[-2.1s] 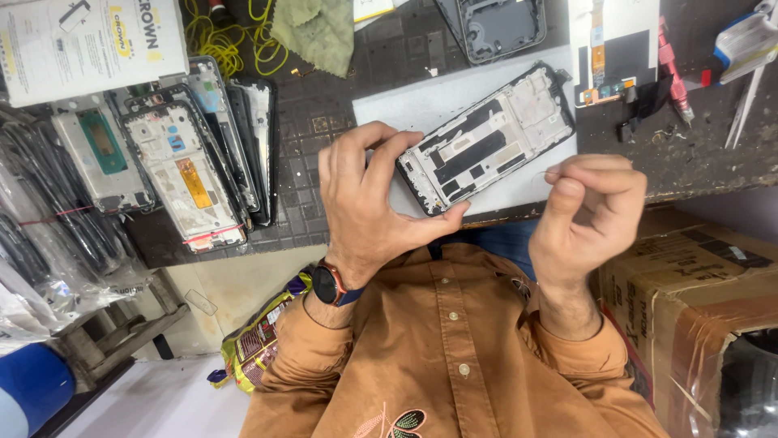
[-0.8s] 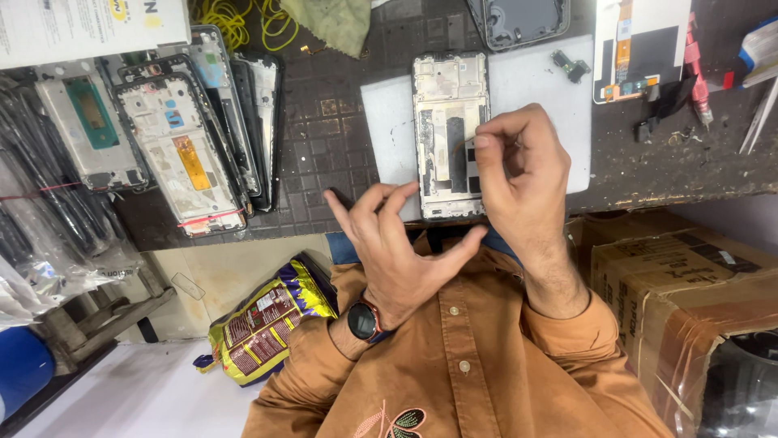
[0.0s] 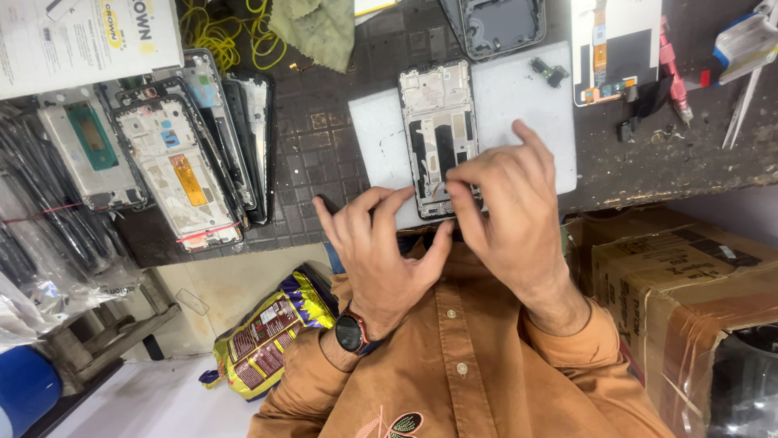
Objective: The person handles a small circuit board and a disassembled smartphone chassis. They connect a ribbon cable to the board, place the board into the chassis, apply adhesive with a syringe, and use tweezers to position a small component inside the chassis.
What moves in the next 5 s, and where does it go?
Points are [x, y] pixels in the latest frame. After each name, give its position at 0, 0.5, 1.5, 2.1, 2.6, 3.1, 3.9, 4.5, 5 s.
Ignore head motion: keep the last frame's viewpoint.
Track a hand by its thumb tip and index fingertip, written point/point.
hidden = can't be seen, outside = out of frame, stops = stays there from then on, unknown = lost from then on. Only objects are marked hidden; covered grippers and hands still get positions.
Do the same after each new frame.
white and blue glue tube: [748, 43] [748, 43] [748, 43] [733, 85] [477, 294] [502, 252] [456, 222] stops
small white tube cap: hidden hidden hidden [765, 23] [535, 129] [352, 213] hidden hidden hidden
thin orange ribbon cable: hidden [522, 152] [532, 136] stops
left hand: [445, 225]/[406, 189] [435, 217]/[433, 209] [418, 201]/[415, 197] [430, 218]/[415, 198] [447, 276]/[434, 261] [333, 189]/[350, 206] [366, 177]/[366, 188] [370, 177]/[370, 189] [372, 177]/[372, 187]
right hand: [450, 181]/[458, 172] [537, 180]/[551, 161] [644, 106]/[712, 63] [733, 85]/[742, 65] [463, 300]/[455, 292] [498, 248]/[487, 242] [459, 216]/[447, 215] stops

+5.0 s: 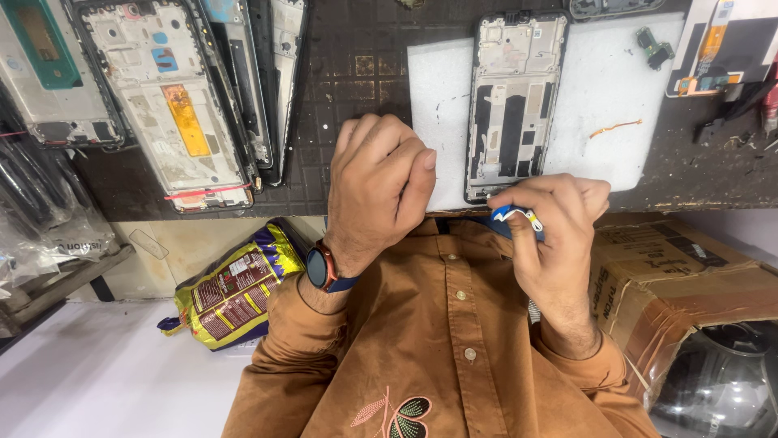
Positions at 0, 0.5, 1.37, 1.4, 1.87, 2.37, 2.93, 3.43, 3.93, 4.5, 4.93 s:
white and blue glue tube: [515, 217] [582, 251] [548, 250] [547, 250] [529, 249] [443, 136] [452, 138] [460, 138] stops
small white tube cap: hidden hidden [403, 187] [401, 192] [447, 259] [365, 161] [377, 163] [385, 164] stops
metal tweezers: outside outside outside outside outside outside [738, 161] [627, 252] [565, 215] [554, 219] [558, 220]
left hand: [432, 151]/[424, 162] [432, 150]/[423, 162] [416, 196]/[403, 178] [424, 206]/[403, 182] [502, 249]/[457, 255] [428, 145]/[388, 170] [434, 151]/[395, 171] [439, 151]/[404, 170] stops
right hand: [508, 207]/[497, 204] [559, 241]/[558, 242] [741, 228]/[749, 226] [740, 230]/[747, 228] [519, 242]/[529, 223] outside unknown

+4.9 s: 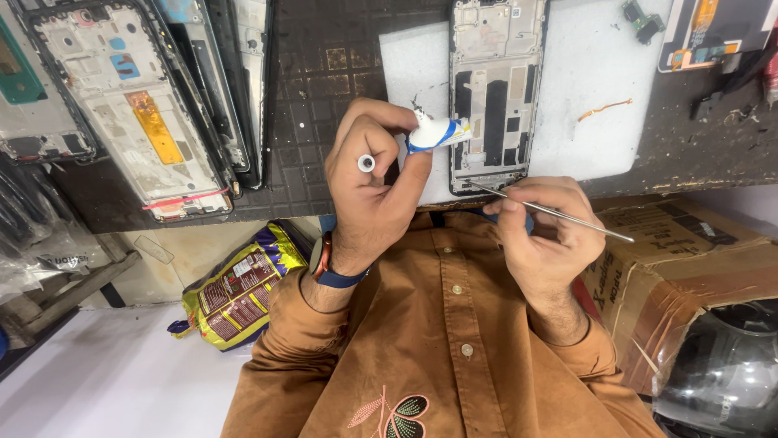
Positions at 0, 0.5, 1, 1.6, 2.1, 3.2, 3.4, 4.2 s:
metal tweezers: [551, 212] [564, 211] [556, 216] [550, 227] [556, 228] [570, 220] [567, 223] [553, 224]
right hand: [510, 193]/[515, 191] [520, 190]/[526, 190] [515, 194]/[520, 191] [511, 199]/[520, 199] [516, 200]/[526, 199] [527, 193]/[536, 191] [521, 198]/[531, 197] [511, 199]/[521, 200]

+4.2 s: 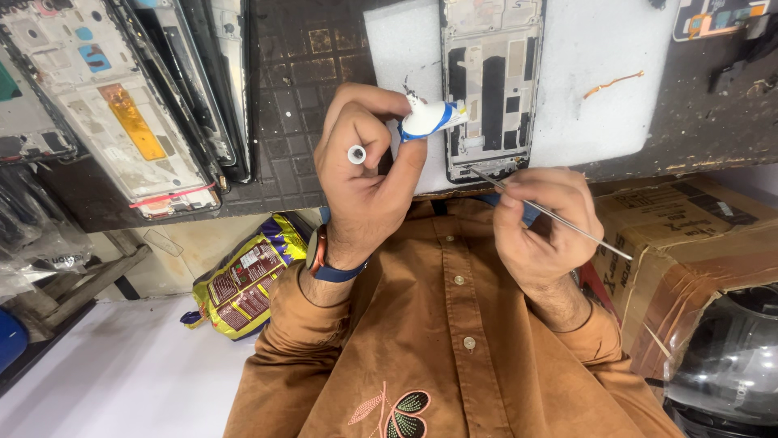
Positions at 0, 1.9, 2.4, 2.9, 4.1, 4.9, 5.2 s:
white and blue glue tube: [432, 118] [434, 121] [449, 128] [475, 190] outside stops
small white tube cap: [356, 155] [367, 159] [381, 163] [425, 206] [370, 52] [391, 55] [391, 55]
metal tweezers: [552, 214] hidden hidden hidden outside hidden hidden
thin orange ribbon cable: [613, 83] [613, 83] [613, 83] [613, 83] [613, 83] [592, 138] [548, 209]
left hand: [415, 133]/[375, 163] [419, 133]/[380, 160] [432, 137]/[392, 166] [454, 178]/[427, 197] [391, 53]/[361, 49] [448, 164]/[447, 153] [495, 227]/[476, 201]
right hand: [510, 187]/[520, 188] [753, 165]/[753, 154] [761, 110]/outside [498, 190]/[520, 178] [637, 120]/[660, 94] [622, 123]/[629, 135] [567, 199]/[585, 203]

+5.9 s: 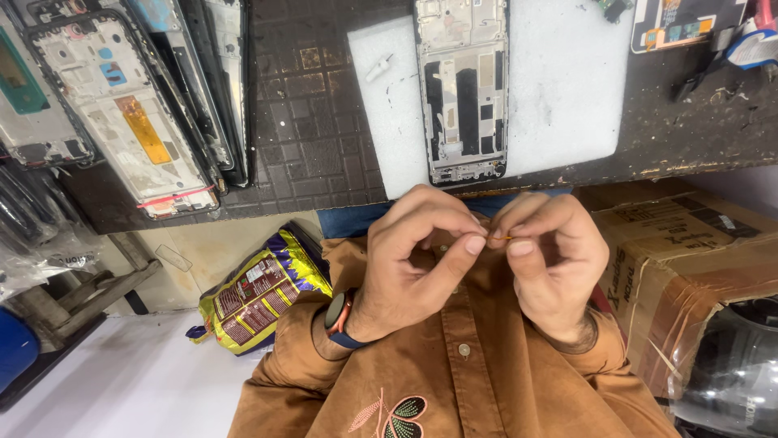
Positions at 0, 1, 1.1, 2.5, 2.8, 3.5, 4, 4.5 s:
thin orange ribbon cable: [496, 238] [476, 236] [474, 233] [438, 177] [438, 176] [438, 177] hidden hidden
left hand: [480, 239]/[475, 231] [463, 233]/[471, 227] [461, 231]/[469, 224] [422, 180]/[415, 168] [422, 180]/[417, 169] [423, 184]/[420, 171] [422, 195]/[436, 171] [420, 201]/[436, 169]
right hand: [516, 241]/[522, 235] [486, 229]/[497, 223] [486, 227]/[495, 222] [456, 170]/[472, 191] [455, 171]/[472, 194] [457, 170]/[474, 187] [454, 168]/[473, 188] [459, 177]/[471, 178]

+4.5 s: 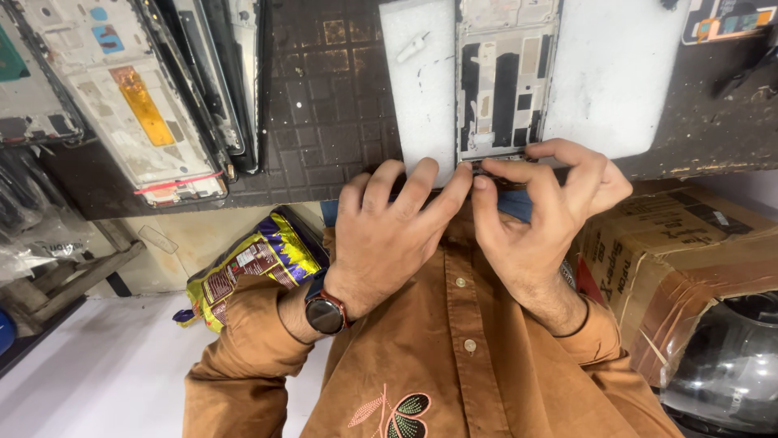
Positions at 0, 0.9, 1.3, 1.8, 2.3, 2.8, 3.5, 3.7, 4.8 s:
left hand: [441, 198]/[463, 165] [448, 203]/[468, 171] [446, 205]/[466, 172] [446, 201]/[458, 166] [447, 201]/[445, 161] [447, 198]/[447, 162] [446, 198]/[448, 166] [448, 198]/[450, 166] [447, 207]/[479, 177]
right hand: [483, 174]/[496, 176] [500, 168]/[516, 186] [498, 168]/[516, 189] [497, 170]/[516, 192] stops

